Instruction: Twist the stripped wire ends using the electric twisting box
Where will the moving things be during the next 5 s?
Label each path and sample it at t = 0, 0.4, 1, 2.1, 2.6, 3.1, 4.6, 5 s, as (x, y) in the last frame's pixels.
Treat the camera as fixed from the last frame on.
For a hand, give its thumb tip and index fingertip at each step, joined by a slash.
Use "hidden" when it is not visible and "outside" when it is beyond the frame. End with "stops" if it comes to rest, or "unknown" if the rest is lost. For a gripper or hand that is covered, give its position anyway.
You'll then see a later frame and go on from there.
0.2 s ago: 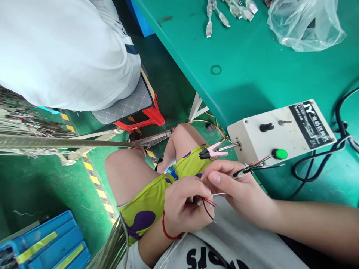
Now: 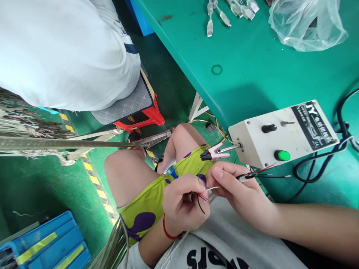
clear cable with stripped colored wires: (197, 194) (183, 171) (184, 165) (188, 164) (187, 165) (173, 170) (202, 189) (198, 187)
bunch of clear cables with colored wire ends: (243, 177) (236, 167) (231, 168) (258, 200) (269, 214) (284, 231) (236, 174) (239, 177)
left hand: (205, 186)/(204, 191) (190, 167)/(188, 169) (191, 160)/(189, 163) (193, 161)/(191, 162) (192, 161)/(192, 164) (178, 165)/(177, 171) (205, 199)/(213, 197) (206, 188)/(210, 189)
right hand: (210, 165)/(210, 190) (218, 153)/(208, 145) (221, 144)/(206, 145) (229, 193)/(261, 222) unknown

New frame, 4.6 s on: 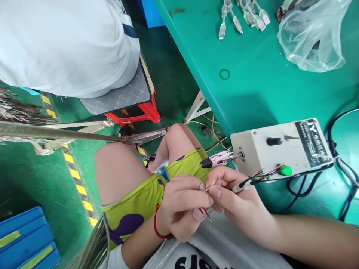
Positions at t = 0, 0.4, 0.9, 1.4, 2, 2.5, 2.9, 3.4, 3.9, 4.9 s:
clear cable with stripped colored wires: (203, 200) (198, 197) (197, 196) (187, 189) (182, 170) (185, 168) (188, 168) (187, 167) (185, 172) (179, 176)
bunch of clear cables with colored wire ends: (240, 187) (244, 190) (247, 198) (241, 183) (235, 175) (234, 177) (234, 177) (264, 207) (322, 202) (227, 178)
left hand: (205, 212)/(213, 209) (207, 199)/(209, 199) (207, 197)/(207, 195) (195, 184)/(196, 186) (190, 166)/(190, 167) (194, 164)/(193, 165) (196, 165)/(195, 166) (192, 165)/(192, 165) (190, 166)/(189, 168) (188, 171)/(187, 174)
right hand: (208, 185)/(209, 193) (208, 187)/(209, 192) (205, 198)/(212, 200) (220, 169)/(207, 183) (222, 156)/(210, 157) (225, 155)/(210, 155) (224, 158)/(208, 159) (280, 210)/(263, 237) unknown

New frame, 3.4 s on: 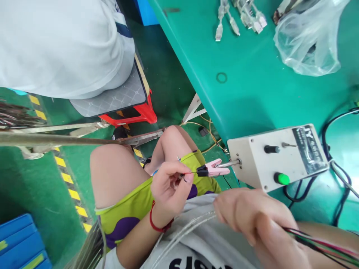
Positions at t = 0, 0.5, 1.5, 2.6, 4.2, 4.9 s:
clear cable with stripped colored wires: (183, 176) (181, 180) (175, 186) (180, 177) (183, 179) (180, 203)
bunch of clear cables with colored wire ends: (264, 226) (326, 228) (225, 189) (227, 180) hidden (242, 222)
left hand: (189, 173)/(188, 173) (187, 174)/(186, 176) (184, 180)/(183, 184) (188, 172)/(188, 177) (190, 174)/(190, 177) (188, 198)/(190, 200)

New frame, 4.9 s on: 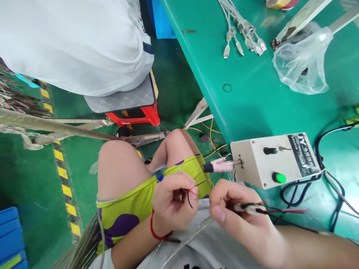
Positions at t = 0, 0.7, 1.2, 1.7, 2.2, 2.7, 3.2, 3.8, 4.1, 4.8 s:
clear cable with stripped colored wires: (187, 191) (196, 205) (196, 208) (201, 210) (201, 210) (193, 204) (196, 213) (191, 198) (184, 190) (198, 204)
bunch of clear cables with colored wire ends: (243, 208) (242, 197) (235, 194) (237, 196) (237, 193) (236, 191) (236, 193) (245, 193) (243, 188) (237, 188)
left hand: (195, 186)/(197, 188) (205, 200)/(206, 204) (210, 203)/(208, 208) (208, 203)/(211, 211) unknown
right hand: (202, 207)/(218, 220) (207, 196)/(209, 203) (205, 194)/(204, 197) (201, 193)/(204, 194) (204, 194)/(205, 194) (205, 190)/(205, 192) (204, 193)/(203, 194) (219, 183)/(219, 206) (217, 173)/(220, 205) (204, 187)/(205, 189)

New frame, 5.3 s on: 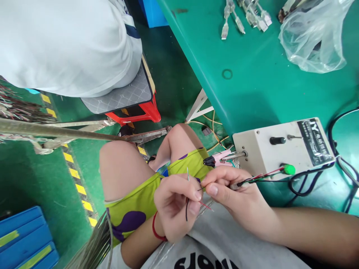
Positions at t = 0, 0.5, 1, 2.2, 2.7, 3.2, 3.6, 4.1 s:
clear cable with stripped colored wires: (194, 197) (183, 169) (185, 163) (189, 166) (185, 164) (182, 163) (188, 162) (190, 164)
bunch of clear cables with colored wire ends: (236, 185) (232, 173) (232, 172) (229, 172) (230, 172) (229, 169) stops
left hand: (201, 203)/(199, 202) (187, 172)/(185, 173) (189, 165)/(188, 168) (195, 167)/(192, 172) unknown
right hand: (205, 182)/(204, 187) (208, 164)/(201, 170) (227, 149)/(204, 150) (226, 148)/(204, 151) (227, 148)/(204, 149) (224, 149)/(206, 144) stops

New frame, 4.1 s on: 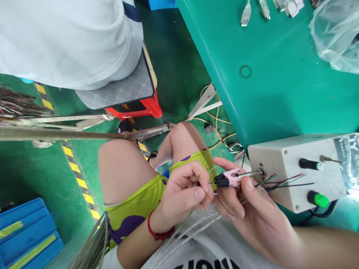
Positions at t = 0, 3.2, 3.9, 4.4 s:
clear cable with stripped colored wires: (199, 185) (187, 198) (191, 191) (198, 192)
bunch of clear cables with colored wire ends: (247, 195) (242, 204) (251, 200) (255, 199)
left hand: (208, 190)/(200, 191) (207, 224)/(196, 210) (206, 201)/(195, 201) (211, 199)/(202, 201)

